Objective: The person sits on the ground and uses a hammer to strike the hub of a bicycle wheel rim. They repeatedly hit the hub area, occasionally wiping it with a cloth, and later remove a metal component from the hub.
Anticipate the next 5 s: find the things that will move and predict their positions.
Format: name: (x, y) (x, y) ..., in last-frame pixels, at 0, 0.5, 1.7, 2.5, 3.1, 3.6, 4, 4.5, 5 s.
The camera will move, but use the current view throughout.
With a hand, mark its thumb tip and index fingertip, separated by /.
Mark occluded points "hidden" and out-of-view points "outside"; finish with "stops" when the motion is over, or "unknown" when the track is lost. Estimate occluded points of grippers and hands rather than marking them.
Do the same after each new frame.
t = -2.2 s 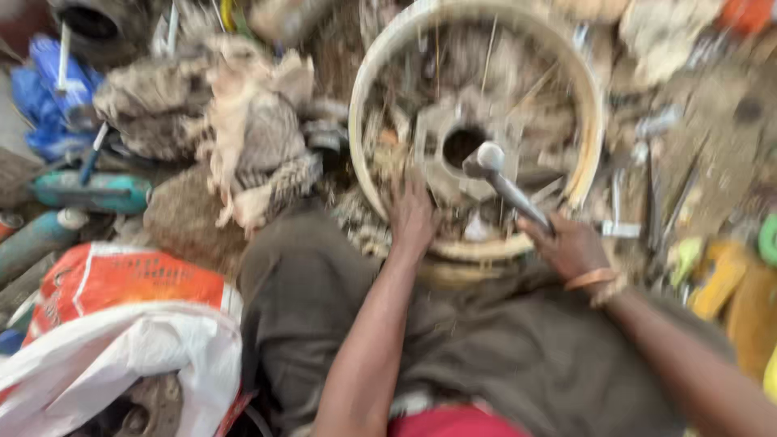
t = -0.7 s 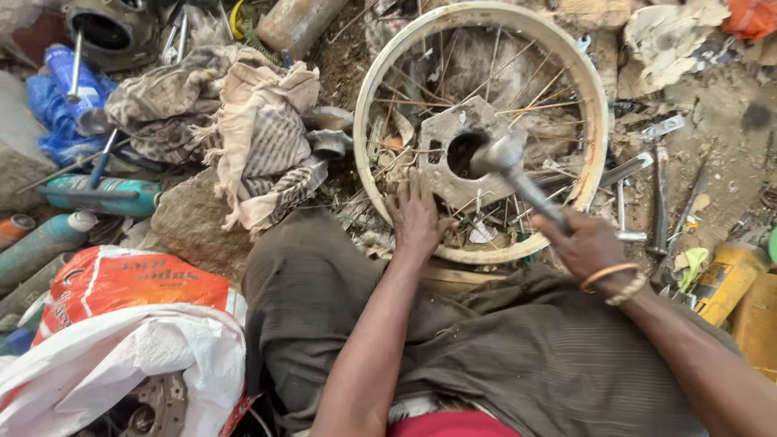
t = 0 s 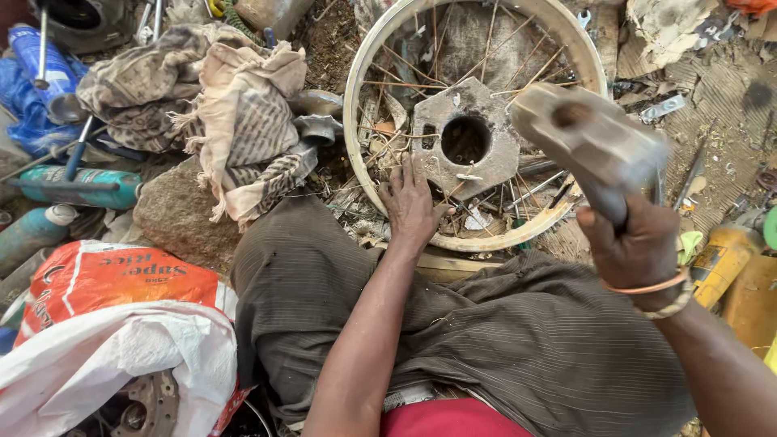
steel hammer: (597, 168) (551, 168) (540, 180) (544, 185) (543, 182) (542, 186) (570, 175) (643, 179) (705, 159)
left hand: (449, 210)/(412, 157) (455, 213)/(414, 158) (446, 84)/(443, 93) (395, 134)/(392, 141) (346, 112)/(357, 111) outside (365, 159)/(356, 150) (375, 162)/(367, 161) (519, 156)/(515, 162)
right hand: (578, 215)/(582, 220) (564, 220)/(576, 229) (531, 190)/(534, 206) (527, 210)/(533, 219) (526, 200)/(537, 216) (521, 200)/(532, 212) (558, 186)/(554, 200) (625, 182)/(619, 181) (658, 189)/(663, 179)

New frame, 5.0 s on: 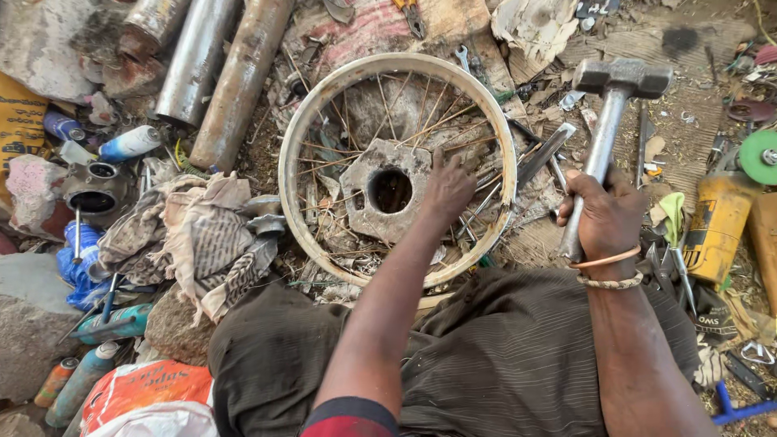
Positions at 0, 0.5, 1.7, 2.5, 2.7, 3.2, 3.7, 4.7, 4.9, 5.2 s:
steel hammer: (605, 131) (565, 141) (564, 116) (482, 154) (436, 209) (463, 194) (502, 172) (506, 175) (478, 200) (500, 167)
spoked wheel rim: (397, 170) (397, 170) (397, 170) (405, 168) (402, 170) (405, 169) (412, 166) stops
left hand: (462, 181)/(464, 187) (425, 225)/(452, 211) (375, 136)/(386, 140) (355, 215)/(348, 216) (359, 218)/(351, 222) (381, 204)/(386, 217) (399, 209)/(402, 221) (409, 215)/(411, 221) (410, 212)/(413, 217) (419, 202)/(420, 215)
right hand: (572, 174)/(581, 161) (541, 192)/(551, 177) (533, 178)/(535, 185) (507, 199)/(523, 191) (492, 213)/(500, 207) (506, 215)/(512, 210) (508, 221)/(531, 218) (499, 214)/(516, 195) (496, 231)/(509, 220) (498, 213)/(526, 197)

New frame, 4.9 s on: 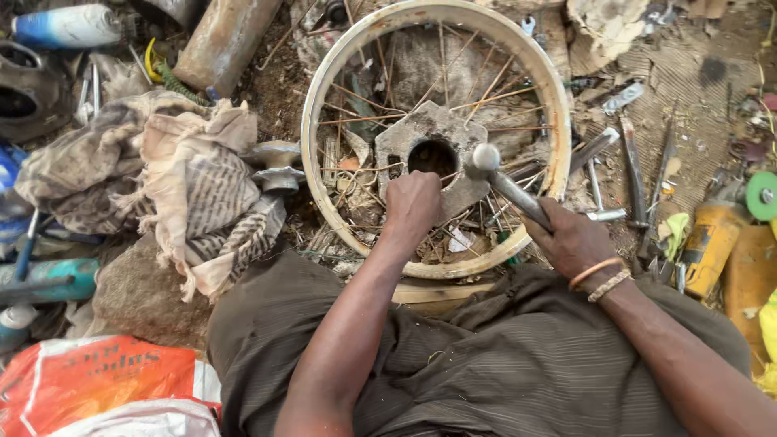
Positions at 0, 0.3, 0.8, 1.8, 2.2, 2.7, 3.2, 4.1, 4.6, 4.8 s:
steel hammer: (510, 189) (564, 160) (557, 173) (569, 155) (548, 175) (551, 183) (553, 182) (612, 155) (568, 177) (518, 184)
left hand: (426, 188)/(426, 195) (439, 180)/(437, 194) (451, 201)/(436, 210) (455, 191)/(445, 206) (442, 171)/(432, 182) (439, 176)/(431, 185) (432, 176)/(433, 183) (433, 185)/(428, 194) (431, 187)/(430, 193) (433, 183)/(431, 184)
right hand: (525, 225)/(537, 215) (554, 209)/(581, 197) (551, 215)/(566, 215) (556, 201)/(579, 210) (547, 216)/(566, 222) (547, 227)/(566, 232) (545, 220)/(562, 225) (568, 206)/(584, 208) (550, 215)/(573, 222) (529, 223)/(552, 227)

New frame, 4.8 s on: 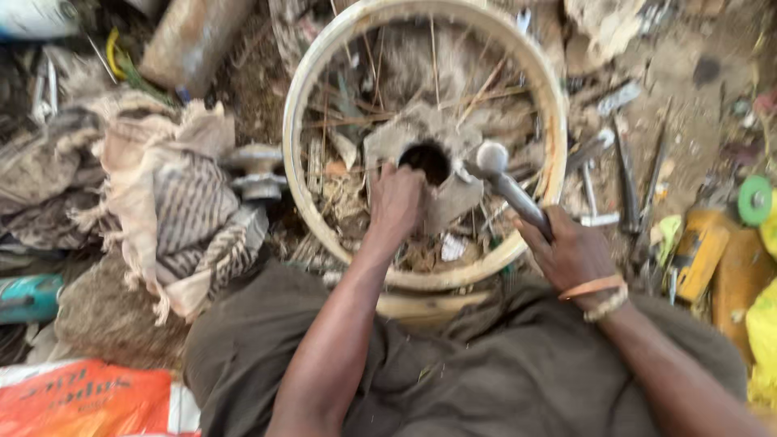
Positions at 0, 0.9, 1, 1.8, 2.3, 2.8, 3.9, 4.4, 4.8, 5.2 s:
steel hammer: (510, 188) (526, 174) (535, 167) (506, 192) (569, 141) (525, 180) (518, 182) (518, 189) stops
small metal hub fragment: (465, 175) (464, 174) (465, 176) hidden hidden hidden (449, 149) (438, 201) (428, 248) hidden
left hand: (423, 185)/(421, 187) (435, 194)/(429, 194) (434, 194)/(430, 197) (433, 193)/(433, 198) (430, 191)/(430, 199) (433, 193)/(431, 201) (456, 169)/(444, 171) (480, 188)/(489, 182) (278, 154)/(267, 150) (197, 155)/(211, 154)
right hand: (521, 228)/(545, 232) (527, 213)/(546, 230) (532, 215)/(552, 229) (517, 231)/(540, 230) (557, 207)/(573, 222) (539, 229)/(557, 234) (523, 217)/(535, 228) (532, 186)/(511, 195) (424, 211)/(416, 224) outside

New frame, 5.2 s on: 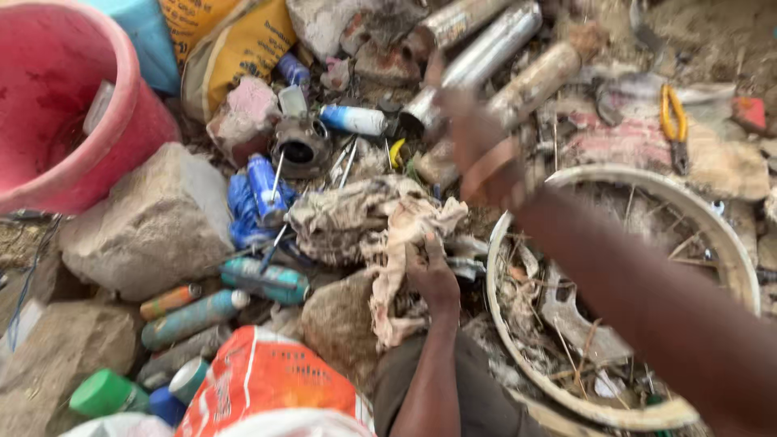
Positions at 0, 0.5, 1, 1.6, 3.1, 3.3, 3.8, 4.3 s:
steel hammer: (702, 360) (698, 361) (712, 377) (712, 377) (696, 340) outside outside outside
spoked wheel rim: (624, 297) (624, 297) (624, 297) (624, 297) (593, 279) (592, 276) (607, 288) (590, 287)
left hand: (428, 234)/(430, 235) (473, 225)/(472, 228) (592, 321)/(592, 310) outside (467, 285)/(440, 279) (474, 287)/(458, 283) (483, 307)/(472, 299) (538, 207)/(542, 195)
right hand: (443, 108)/(445, 108) (684, 364)/(695, 355) (726, 356)/(727, 352) (759, 382)/(761, 375) (711, 357)/(686, 345) outside outside outside

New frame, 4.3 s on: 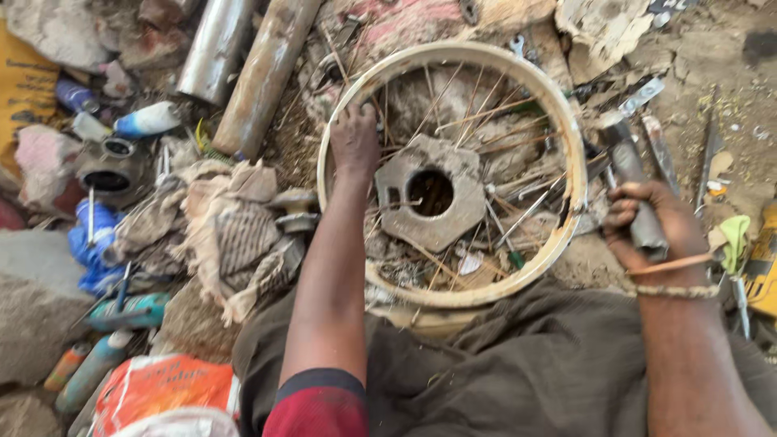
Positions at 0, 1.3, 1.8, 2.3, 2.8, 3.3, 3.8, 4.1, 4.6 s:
steel hammer: (629, 176) (554, 185) (507, 191) (466, 180) (485, 139) (484, 124) (550, 194) (536, 184) (476, 184)
spoked wheel rim: (452, 174) (455, 173) (459, 166) (465, 162) (472, 157) (473, 158) (462, 168) (458, 169) (468, 165)
left hand: (364, 121)/(363, 106) (341, 183)/(326, 177) (335, 172)/(329, 174) (339, 177)/(333, 164) (346, 167)/(346, 167) (343, 166)/(344, 165) (428, 124)/(436, 110) (399, 146)/(414, 141) (387, 158)/(414, 123)
right hand: (633, 186)/(623, 182) (542, 230)/(559, 188) (507, 242)/(513, 226) (483, 233)/(494, 209) (482, 224)/(500, 211) (495, 191)/(514, 191) (540, 229)/(542, 242) (526, 232)/(529, 237) (480, 233)/(497, 238)

